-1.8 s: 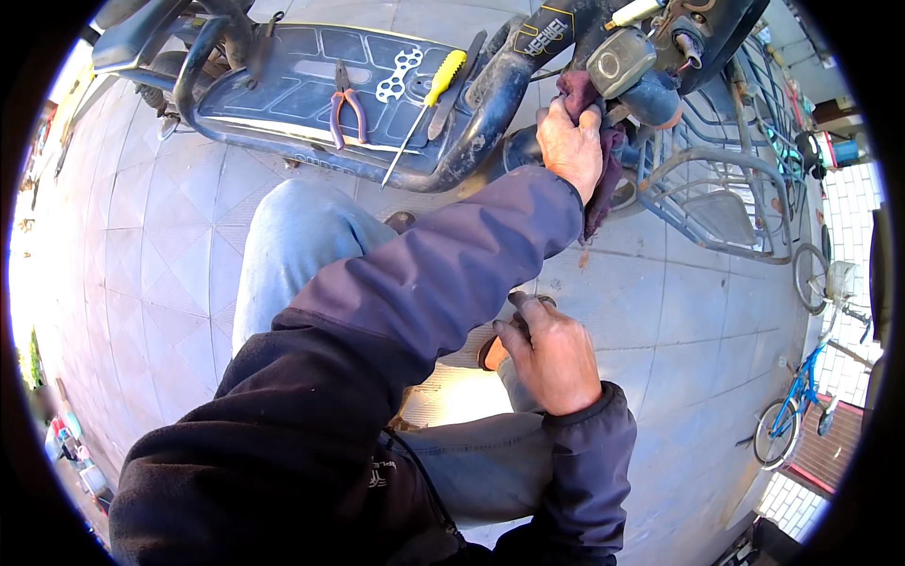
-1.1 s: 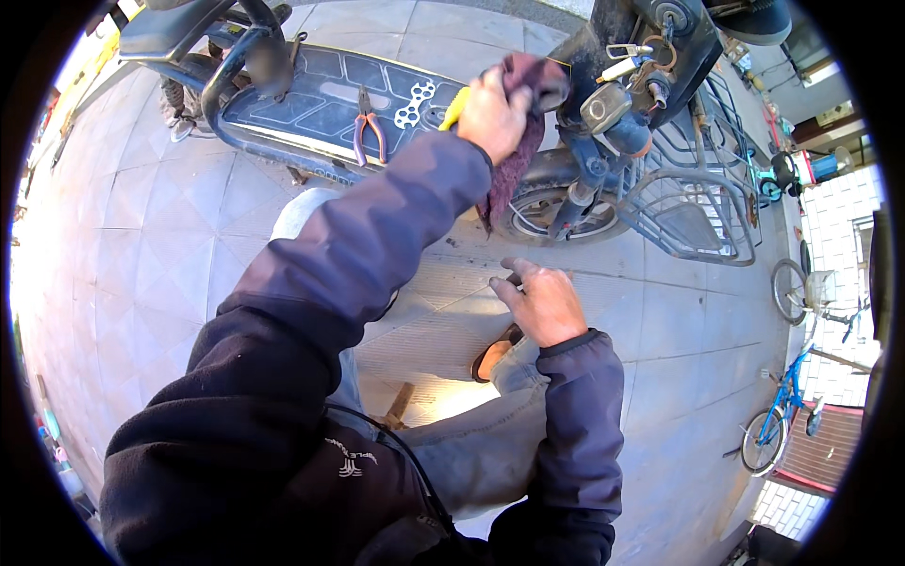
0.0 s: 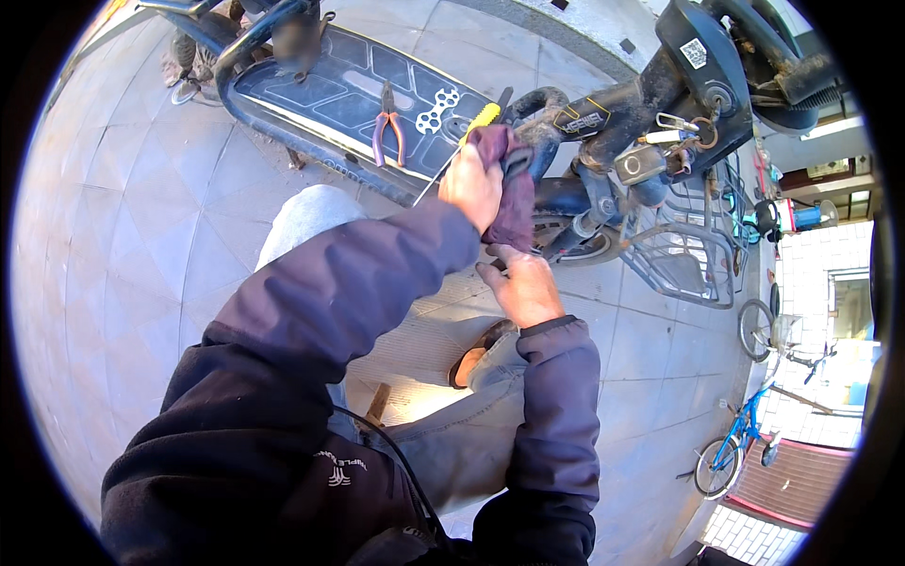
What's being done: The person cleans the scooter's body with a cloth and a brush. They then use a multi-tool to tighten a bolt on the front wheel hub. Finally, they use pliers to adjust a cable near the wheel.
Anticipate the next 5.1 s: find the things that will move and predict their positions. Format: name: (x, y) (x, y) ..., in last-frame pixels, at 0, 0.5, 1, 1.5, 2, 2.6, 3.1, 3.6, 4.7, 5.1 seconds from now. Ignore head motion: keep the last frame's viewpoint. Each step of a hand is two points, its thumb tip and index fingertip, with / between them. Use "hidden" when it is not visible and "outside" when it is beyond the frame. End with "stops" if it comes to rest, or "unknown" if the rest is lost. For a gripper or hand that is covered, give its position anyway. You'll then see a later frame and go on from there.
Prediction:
purple cleaning cloth: (506, 181) (525, 124) (498, 143) (491, 140) (425, 161) (508, 116) (510, 117) (536, 113) (488, 149) (453, 133)
yellow-handled screwdriver: (471, 134) (471, 134) (471, 134) (437, 110) (404, 78) (409, 106) stops
flat dark metal blade: (502, 103) (502, 103) (502, 103) (496, 98) (453, 83) stops
left hand: (496, 166)/(476, 164) (510, 132)/(501, 95) (481, 158)/(486, 151) (475, 130)/(476, 118) (423, 101)/(420, 91) (494, 126)/(493, 118) (505, 100)/(500, 83) (524, 106)/(523, 99) (477, 160)/(490, 146) (445, 117)/(453, 106)
right hand: (483, 267)/(493, 251) (479, 252)/(490, 237) (467, 245)/(478, 233) (465, 246)/(475, 232) (473, 246)/(482, 233) (486, 260)/(493, 244) (489, 274)/(498, 254) (496, 293)/(507, 271) (492, 290)/(503, 269) (485, 284)/(495, 264)

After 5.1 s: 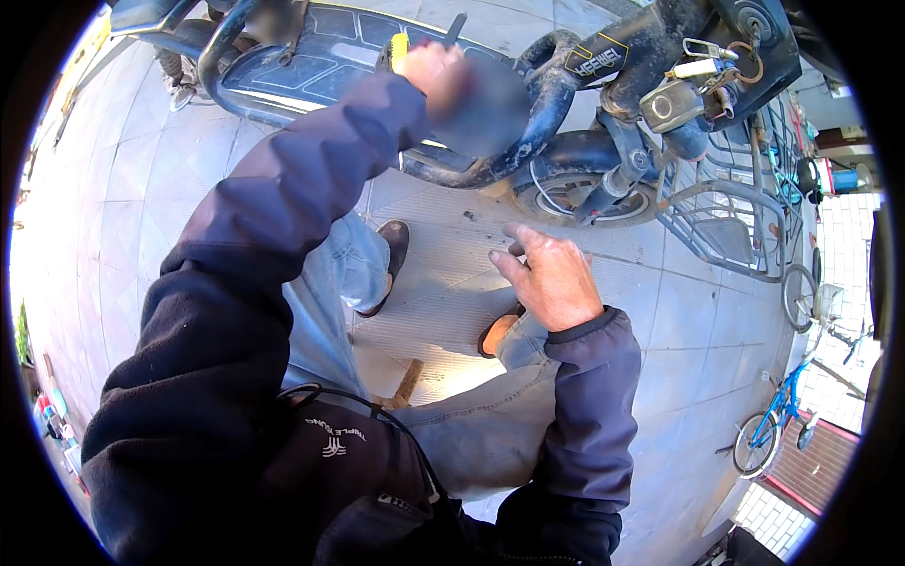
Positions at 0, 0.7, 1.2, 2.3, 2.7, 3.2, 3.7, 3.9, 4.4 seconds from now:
purple cleaning cloth: (460, 92) (482, 124) (506, 75) (441, 206) (450, 174) (444, 175) (439, 188) (446, 184) (446, 192)
left hand: (448, 77)/(455, 63) (498, 85)/(506, 78) (491, 78)/(509, 66) (409, 188)/(406, 176) (453, 189)/(448, 180) (440, 185)/(426, 168) (430, 195)/(424, 173) (439, 195)/(432, 173) (436, 192)/(431, 174)
right hand: (504, 259)/(516, 235) (500, 257)/(511, 231) (506, 263)/(517, 232) (519, 273)/(528, 247) (519, 274)/(527, 251) (521, 275)/(530, 252) (513, 277)/(525, 250) (505, 274)/(517, 248) (500, 267)/(513, 243)

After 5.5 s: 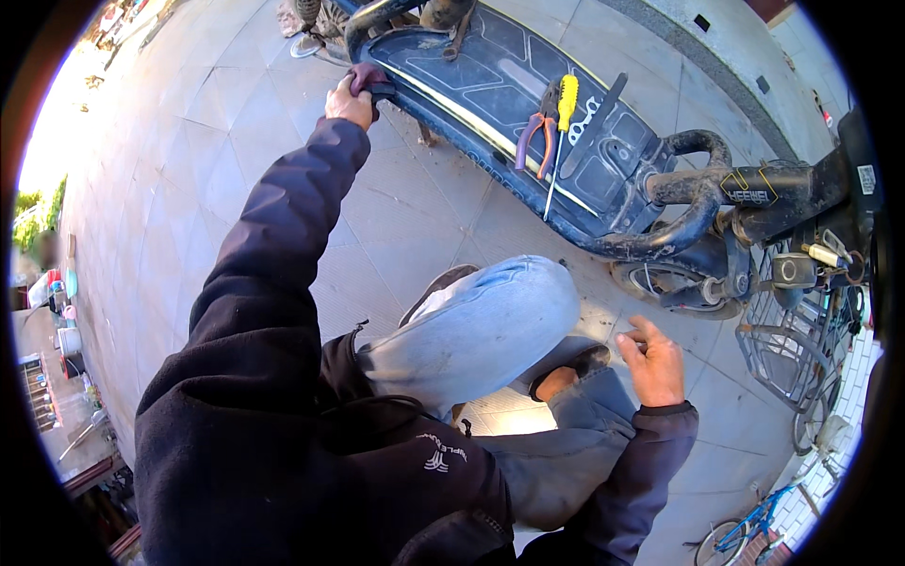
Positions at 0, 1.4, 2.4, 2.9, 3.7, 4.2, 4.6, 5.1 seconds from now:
purple cleaning cloth: (371, 81) (474, 154) (457, 145) (531, 212) (415, 86) (469, 139) (430, 118) (432, 119)
left hand: (364, 93)/(349, 77) (483, 178)/(481, 162) (466, 163)/(460, 138) (533, 244)/(549, 217) (421, 101)/(409, 77) (476, 168)/(473, 135) (430, 128)/(425, 98) (430, 132)/(431, 99)
right hand: (623, 341)/(633, 320) (596, 336)/(608, 313) (594, 338)/(608, 316) (594, 325)/(605, 305) (594, 331)/(604, 310) stops

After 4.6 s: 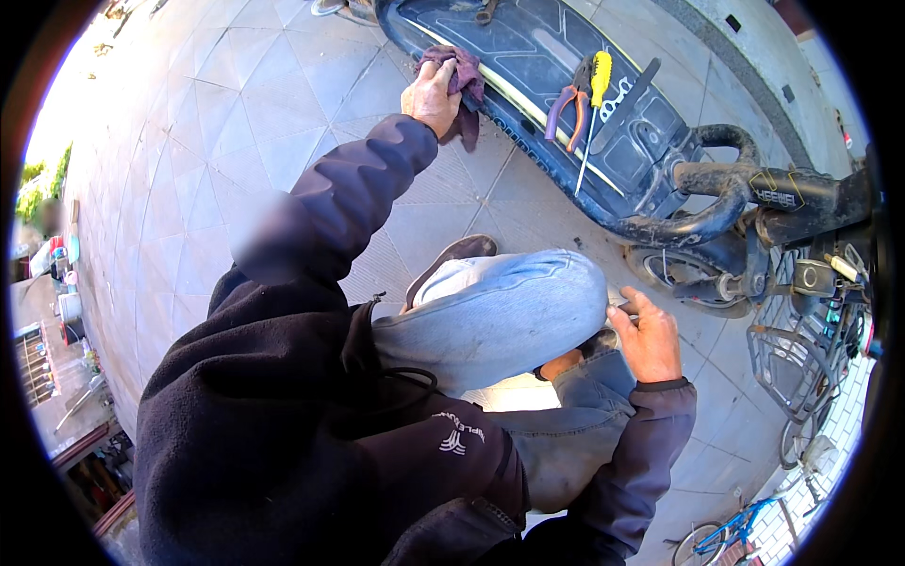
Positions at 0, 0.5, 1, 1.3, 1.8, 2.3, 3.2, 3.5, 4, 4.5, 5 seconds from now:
purple cleaning cloth: (458, 82) (460, 83) (499, 112) (504, 117) (488, 107) (467, 91) (504, 123) (524, 136) (479, 125) (523, 142) (511, 141)
left hand: (457, 92)/(454, 62) (458, 97)/(462, 63) (499, 134)/(509, 101) (499, 140)/(513, 111) (485, 126)/(495, 93) (464, 110)/(475, 79) (481, 86)/(491, 84) (510, 107)/(517, 102) (449, 89)/(441, 90) (523, 119)/(503, 118) (506, 113)/(497, 111)
right hand: (614, 313)/(626, 293) (613, 317)/(624, 297) (613, 319)/(625, 300) (615, 312)/(627, 293) (615, 311)/(628, 291) (615, 310)/(628, 290) (615, 304)/(626, 287) (613, 302)/(624, 285) (614, 299)/(624, 282) stops

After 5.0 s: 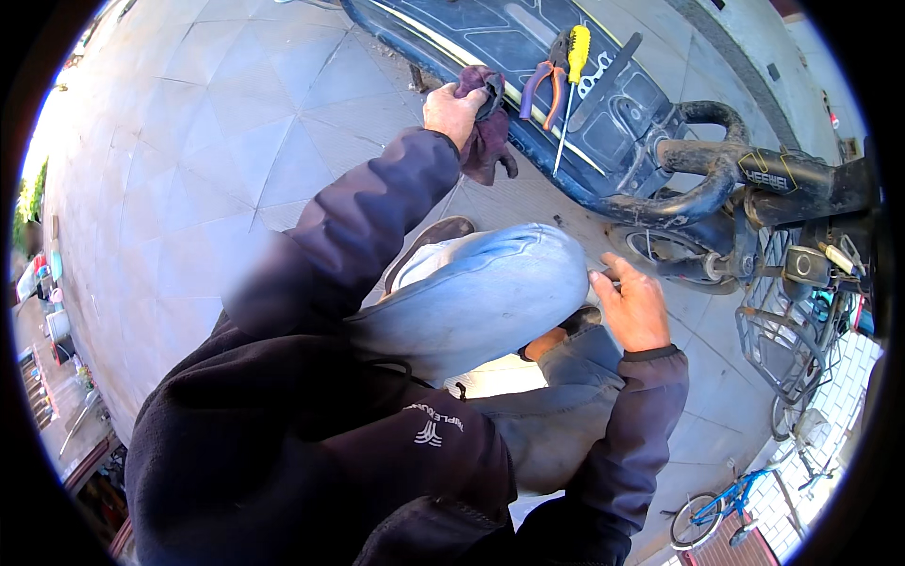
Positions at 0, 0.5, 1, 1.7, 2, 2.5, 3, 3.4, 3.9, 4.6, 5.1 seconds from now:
purple cleaning cloth: (485, 120) (425, 118) (404, 129) (378, 104) (380, 105) stops
yellow-handled screwdriver: (574, 78) (574, 78) (595, 95) (641, 226) (626, 219) (617, 232) (604, 228) (597, 221) (570, 198) (554, 182) (520, 150)
left hand: (478, 91)/(469, 89) (411, 93)/(405, 95) (392, 111)/(396, 111) (364, 93)/(367, 91) (367, 95)/(373, 93) (368, 98)/(376, 97) (364, 100)/(371, 100) (367, 100)/(373, 101) (366, 102)/(372, 102) (369, 105)/(376, 106) (371, 107)/(380, 107)
right hand: (597, 277)/(607, 260) (591, 108)/(608, 105) (598, 67)/(616, 80) (667, 241)/(661, 231) (647, 238)/(642, 229) (635, 260)/(636, 245) (620, 254)/(623, 241) (613, 250)/(621, 236) (586, 228)/(599, 216) (568, 212)/(587, 202) (537, 183)/(563, 173)

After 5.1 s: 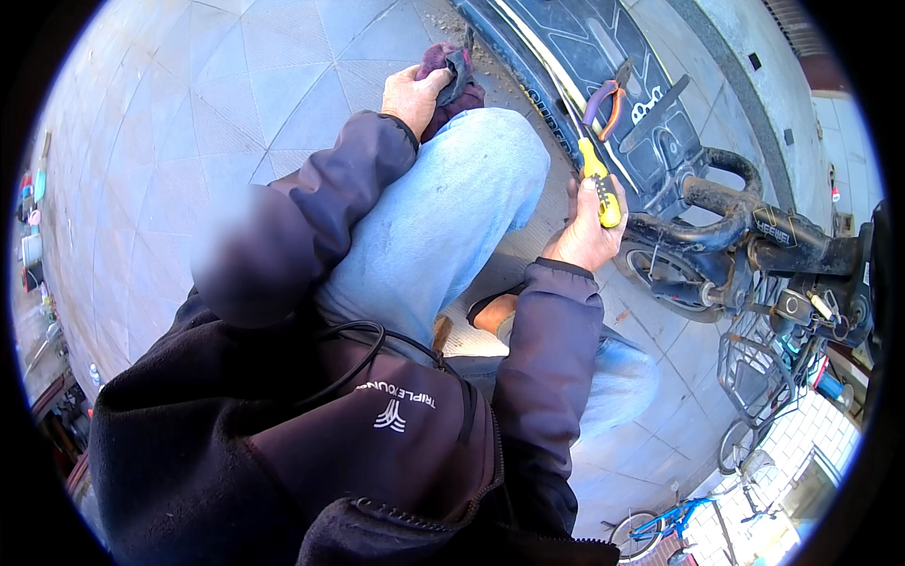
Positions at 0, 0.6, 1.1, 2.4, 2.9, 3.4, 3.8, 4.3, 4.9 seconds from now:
purple cleaning cloth: (452, 79) (457, 85) (459, 89) outside outside outside (430, 40) (478, 63) (545, 157)
yellow-handled screwdriver: (590, 156) (580, 138) (584, 111) (633, 120) (614, 158) (623, 166) (636, 177) (637, 184) (672, 198)
left hand: (444, 73)/(447, 75) (451, 78)/(452, 80) (454, 86)/(454, 88) outside outside outside outside/(390, 4) (472, 4)/(457, 12) (536, 126)/(543, 130)
right hand: (590, 187)/(611, 184) (580, 166)/(604, 162) (587, 137)/(607, 129) (646, 149)/(661, 137) (620, 186)/(641, 171) (630, 193)/(651, 178) (644, 201)/(662, 187) (638, 208)/(659, 195) (666, 214)/(685, 208)

